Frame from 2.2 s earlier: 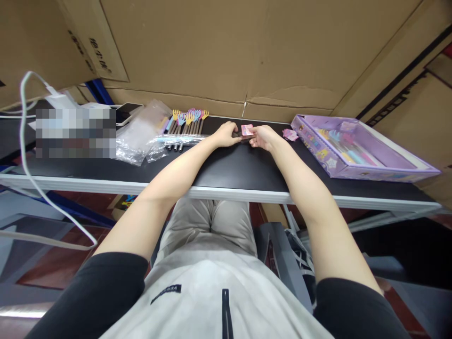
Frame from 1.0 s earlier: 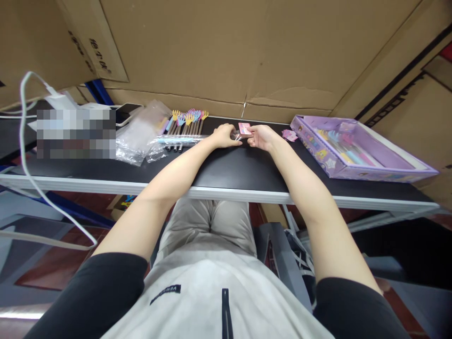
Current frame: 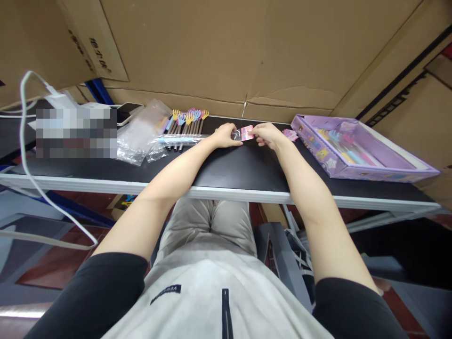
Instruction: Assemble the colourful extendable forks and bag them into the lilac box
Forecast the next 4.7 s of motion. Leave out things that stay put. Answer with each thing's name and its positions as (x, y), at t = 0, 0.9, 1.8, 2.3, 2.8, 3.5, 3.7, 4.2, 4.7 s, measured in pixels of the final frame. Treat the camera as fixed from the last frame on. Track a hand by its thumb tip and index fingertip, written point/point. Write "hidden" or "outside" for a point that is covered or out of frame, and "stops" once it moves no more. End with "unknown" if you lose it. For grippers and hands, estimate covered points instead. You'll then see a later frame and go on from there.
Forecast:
small pink label card: (246, 133) (246, 136) (240, 135) (238, 133) (237, 134) (236, 134) (234, 135) (235, 132) (240, 126)
blue fork in clear bag: (189, 140) (189, 140) (189, 140) (189, 141) (189, 141) (188, 141) (204, 142) (205, 143) (212, 146)
left hand: (239, 145)/(236, 133) (239, 146)/(238, 134) (240, 145)/(240, 132) (240, 143)/(239, 132) (239, 142)/(238, 131) (240, 145)/(238, 124) (229, 141)/(228, 130) (208, 143)/(208, 136) (216, 148)/(218, 140)
right hand: (246, 137)/(253, 132) (245, 140)/(254, 136) (240, 136)/(247, 137) (244, 131)/(243, 132) (243, 135)/(237, 136) (236, 134)/(237, 131) (235, 134)/(235, 131) (238, 136)/(237, 130) (247, 132)/(243, 127)

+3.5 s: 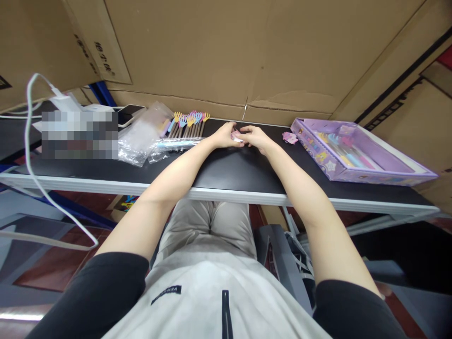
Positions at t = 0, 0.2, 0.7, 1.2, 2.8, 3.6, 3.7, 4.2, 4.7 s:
small pink label card: (237, 137) (235, 137) (235, 134) (241, 128) (227, 122) (220, 120) (221, 120) (230, 115) (234, 109)
blue fork in clear bag: (189, 143) (205, 144) (206, 145) (213, 148) (234, 147) (241, 138) (241, 138) (252, 132) (256, 130)
left hand: (241, 147)/(239, 127) (229, 144)/(228, 133) (209, 145)/(209, 138) (216, 150)/(219, 142) (227, 142)/(224, 143) stops
right hand: (236, 137)/(237, 133) (235, 136)/(235, 133) (238, 138)/(237, 133) (247, 135)/(244, 129) (231, 139)/(233, 143) (246, 142)/(240, 136) (246, 142)/(241, 136) (258, 135)/(254, 129) (259, 131)/(257, 126)

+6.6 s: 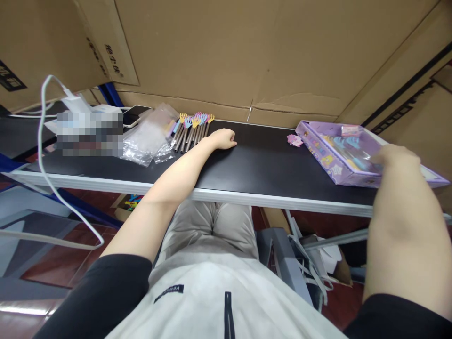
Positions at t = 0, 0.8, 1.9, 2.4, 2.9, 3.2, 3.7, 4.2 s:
yellow-headed extendable metal fork: hidden hidden hidden hidden hidden (197, 129) (204, 131) (218, 136)
left hand: (234, 144)/(231, 144) (234, 145)/(231, 145) (193, 132)/(192, 127) (194, 132)/(190, 127) (198, 130)/(192, 127) (199, 128)/(196, 129) (205, 129)/(206, 129) (223, 132)/(220, 132)
right hand: (369, 154)/(385, 153) (265, 132)/(264, 130) (256, 143)/(255, 143) (255, 143)/(255, 142) (256, 143)/(255, 143) (255, 144)/(255, 143) (254, 143)/(254, 142) (236, 141)/(235, 144)

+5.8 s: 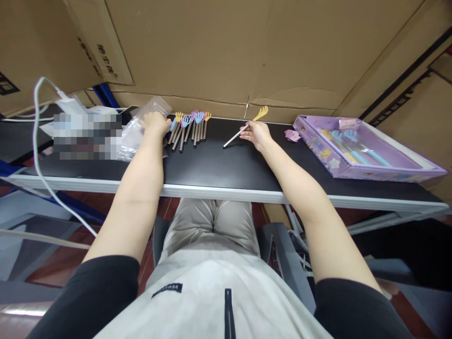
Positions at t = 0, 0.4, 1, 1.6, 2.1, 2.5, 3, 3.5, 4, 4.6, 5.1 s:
yellow-headed extendable metal fork: (246, 127) (246, 127) (246, 127) (257, 116) stops
yellow handle sleeve: hidden hidden (171, 118) (212, 123) (216, 124) (214, 123) (213, 120) stops
left hand: (181, 123)/(165, 117) (177, 126)/(162, 118) (177, 123)/(163, 118) (204, 126)/(202, 125) (209, 129)/(206, 128) (213, 126)/(207, 128) (208, 122)/(205, 127) stops
right hand: (244, 122)/(247, 123) (248, 123)/(248, 122) (247, 123)/(247, 122) (260, 104)/(260, 113) (263, 101)/(260, 112) (259, 101)/(259, 112) (259, 100)/(258, 111) (257, 104)/(257, 113) (257, 98)/(257, 109) (256, 100)/(255, 109) (260, 97)/(257, 110)

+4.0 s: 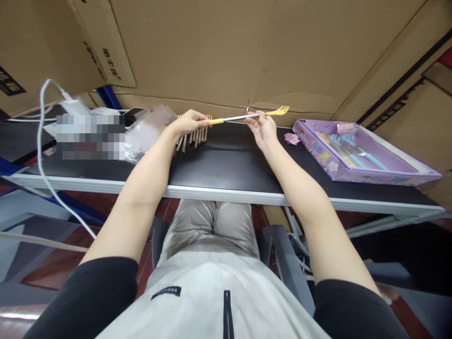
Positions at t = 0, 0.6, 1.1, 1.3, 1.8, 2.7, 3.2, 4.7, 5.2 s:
yellow-headed extendable metal fork: (256, 115) (254, 115) (257, 117) (257, 117) (251, 120) (241, 122) (240, 120) (247, 110) (248, 109)
yellow handle sleeve: (213, 121) (211, 121) (214, 120) (215, 119) (224, 124) (219, 123) (217, 124) hidden hidden
right hand: (257, 102)/(257, 112) (256, 104)/(255, 112) (260, 101)/(257, 114) (260, 100)/(258, 113) (243, 106)/(242, 117) (230, 110)/(230, 119) (233, 112)/(237, 120) (282, 96)/(278, 107) (282, 101)/(290, 111)

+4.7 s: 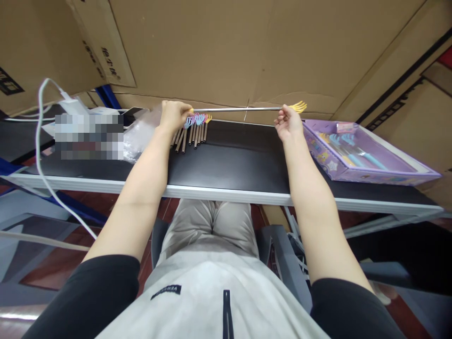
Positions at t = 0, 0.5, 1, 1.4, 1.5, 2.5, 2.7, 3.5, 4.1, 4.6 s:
yellow-headed extendable metal fork: (247, 109) (247, 108) (250, 109) (251, 106) (250, 105) (242, 119) (243, 119) (250, 105) stops
yellow handle sleeve: hidden hidden hidden (181, 102) (179, 101) (220, 119) (221, 120) (191, 109) (177, 108) (195, 110)
right hand: (282, 96)/(278, 107) (282, 101)/(290, 110) (291, 106)/(298, 112) (298, 98)/(299, 110) (299, 95)/(298, 110) (243, 102)/(249, 120) (240, 101)/(247, 120) (279, 92)/(283, 105) (296, 102)/(299, 107) (280, 92)/(282, 109)

